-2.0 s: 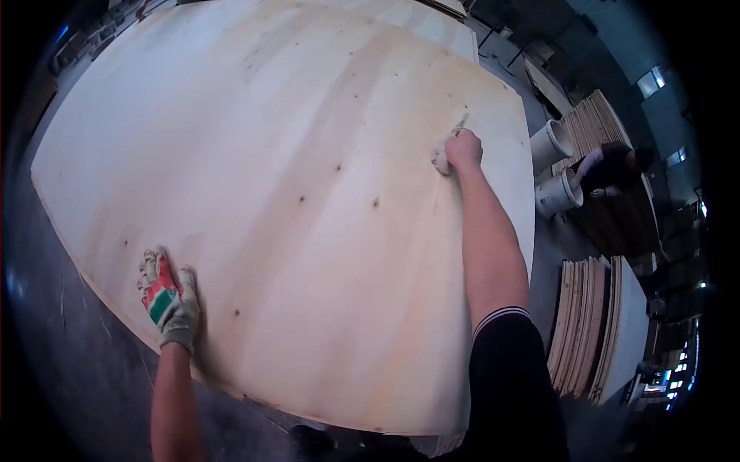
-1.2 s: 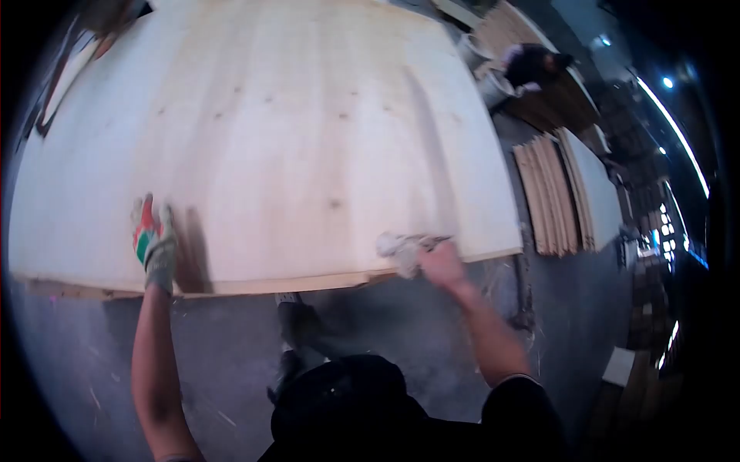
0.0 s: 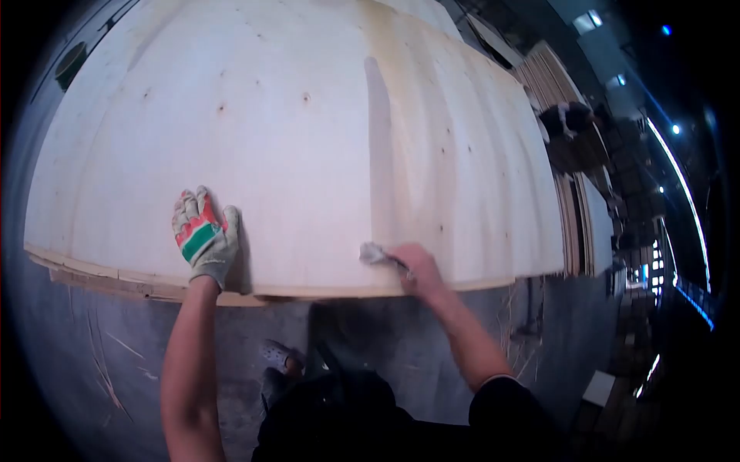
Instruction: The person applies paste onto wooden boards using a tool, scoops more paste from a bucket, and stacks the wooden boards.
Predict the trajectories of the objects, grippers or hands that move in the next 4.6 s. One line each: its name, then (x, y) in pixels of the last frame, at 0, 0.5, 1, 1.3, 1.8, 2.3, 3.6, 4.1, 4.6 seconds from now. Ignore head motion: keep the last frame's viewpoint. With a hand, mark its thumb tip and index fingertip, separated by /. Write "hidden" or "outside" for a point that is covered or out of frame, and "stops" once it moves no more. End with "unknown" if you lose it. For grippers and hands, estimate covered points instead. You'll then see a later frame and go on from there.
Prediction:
putty scraper with paste: (383, 256) (339, 234) (161, 260) (120, 173) (134, 64) (68, 249) (32, 144) outside outside
left hand: (228, 210)/(200, 189) (87, 231)/(80, 210) (64, 208)/(62, 186) (41, 170)/(37, 163) (40, 169)/(35, 161) (32, 192)/(30, 177) (36, 134)/(42, 130) (93, 24)/(96, 25) outside
right hand: (399, 268)/(389, 253) (343, 246)/(343, 239) (160, 265)/(164, 259) (120, 174)/(119, 172) (134, 63)/(141, 58) (70, 263)/(67, 243) (35, 139)/(39, 137) outside outside

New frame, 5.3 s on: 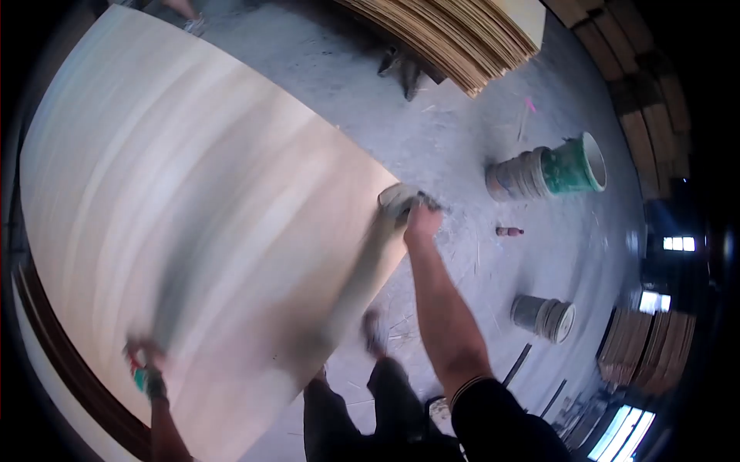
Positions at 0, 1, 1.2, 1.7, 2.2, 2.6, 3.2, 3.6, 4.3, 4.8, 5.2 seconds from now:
putty scraper with paste: (405, 200) (258, 398) (235, 414) (192, 459) (203, 461) (151, 419) (90, 360) (54, 332) (70, 242) (50, 317) (52, 309)
left hand: (147, 349)/(135, 343) (148, 369)/(127, 363) (146, 370)/(126, 366) (148, 414)/(143, 390) (77, 326)/(66, 301) (77, 330)/(66, 303) (48, 281)/(42, 257) (43, 250)/(37, 231) (43, 213)/(38, 201) (38, 226)/(37, 209) (30, 222)/(27, 209)
right hand: (415, 199)/(417, 197) (256, 400)/(263, 398) (241, 419)/(240, 412) outside outside (147, 425)/(152, 421) (90, 365)/(92, 361) (54, 339)/(56, 335) (70, 252)/(71, 239) (51, 327)/(50, 321) (52, 321)/(53, 314)

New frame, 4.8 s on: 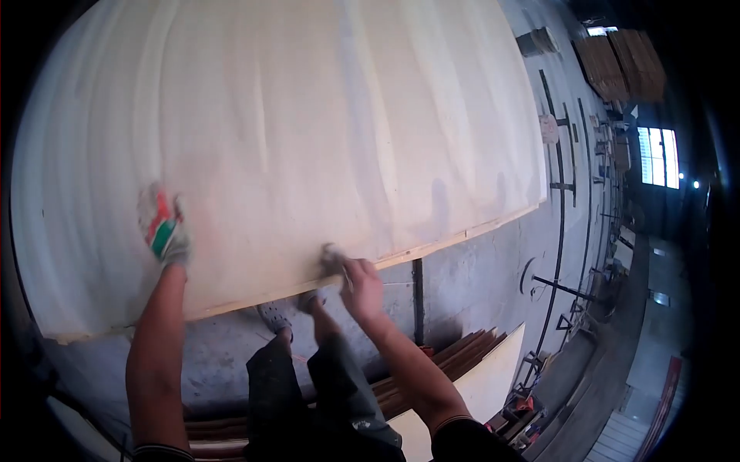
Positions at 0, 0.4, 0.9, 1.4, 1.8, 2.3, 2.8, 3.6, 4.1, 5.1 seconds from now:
putty scraper with paste: (335, 261) (338, 227) (235, 309) (153, 312) (76, 190) (87, 137) (109, 328) (75, 332) (65, 335) (93, 330)
left hand: (177, 202)/(152, 192) (141, 245)/(116, 244) (112, 282)/(100, 265) (45, 250)/(34, 256) (45, 251)/(38, 263) (44, 250)/(37, 262) (52, 270)/(41, 261) (52, 297)/(39, 279) (32, 306)/(27, 294) (53, 298)/(39, 275)
right hand: (349, 275)/(344, 260) (356, 241)/(353, 222) (236, 319)/(236, 308) (163, 326)/(155, 313) (73, 196)/(81, 186) (91, 130)/(88, 130) (116, 340)/(109, 328) (77, 340)/(74, 330) (72, 347)/(65, 336) (92, 334)/(93, 325)

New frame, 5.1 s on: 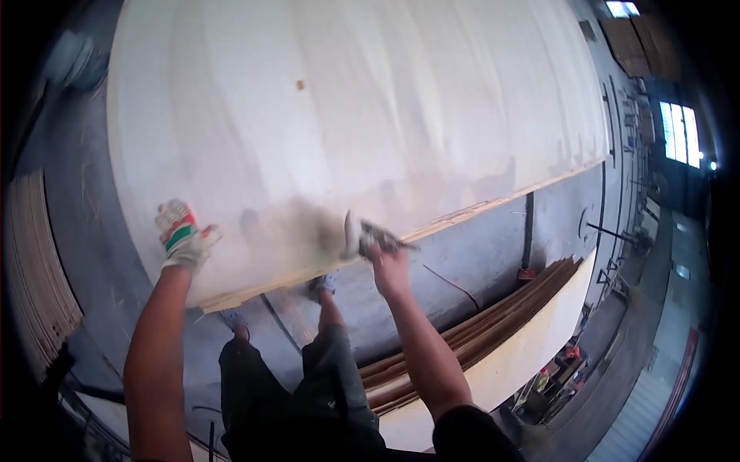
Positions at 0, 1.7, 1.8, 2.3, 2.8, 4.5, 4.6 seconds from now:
putty scraper with paste: (371, 238) hidden hidden hidden hidden outside outside

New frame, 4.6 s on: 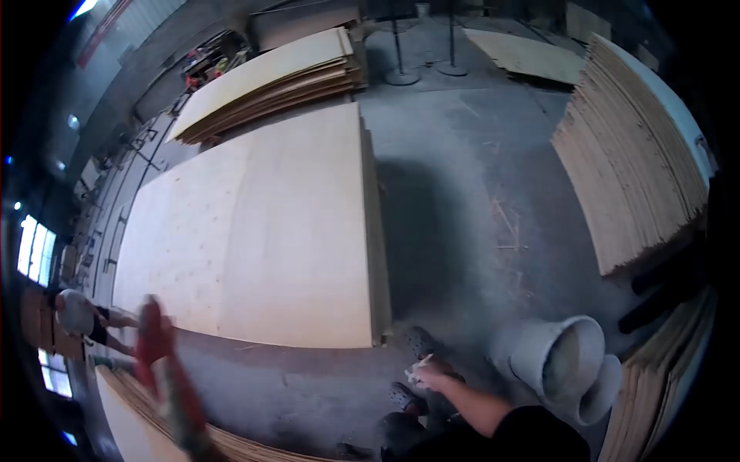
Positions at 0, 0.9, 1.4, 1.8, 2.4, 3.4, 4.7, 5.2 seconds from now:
putty scraper with paste: (417, 371) (541, 369) outside hidden hidden outside hidden hidden
left hand: (166, 358)/(145, 312) (527, 394)/(528, 384) outside unknown
right hand: (415, 383)/(414, 378) (543, 367)/(537, 362) outside unknown

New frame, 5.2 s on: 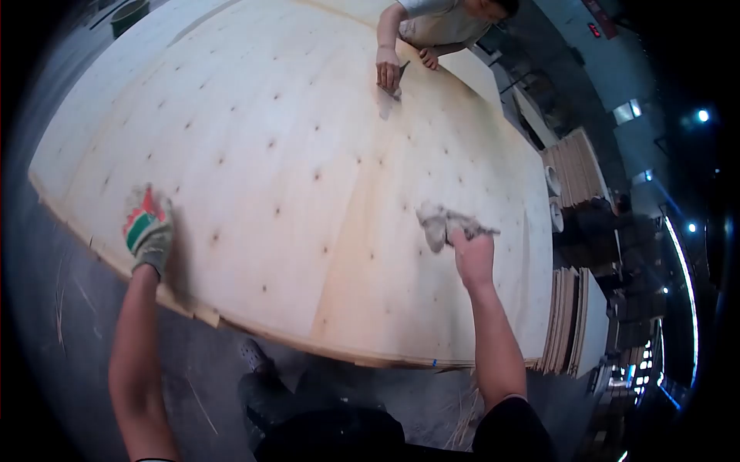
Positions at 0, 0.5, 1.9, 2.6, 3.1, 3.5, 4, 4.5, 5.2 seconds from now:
putty scraper with paste: (450, 225) (391, 124) (171, 240) (190, 56) (98, 143) (47, 191) (41, 192) (78, 197) (36, 187)
left hand: (163, 205)/(147, 187) (156, 193)/(138, 174) (57, 184)/(60, 170) (62, 126)/(61, 112) (60, 129)/(59, 115) (43, 146)/(49, 128) (37, 150)/(43, 137) (36, 151)/(41, 139) (64, 86)/(69, 84)
right hand: (453, 229)/(450, 224) (395, 120)/(396, 117) (170, 269)/(172, 252) (189, 53)/(193, 54) (99, 151)/(99, 139) (44, 194)/(51, 189) (39, 194)/(43, 191) (72, 202)/(80, 198) (33, 185)/(32, 193)

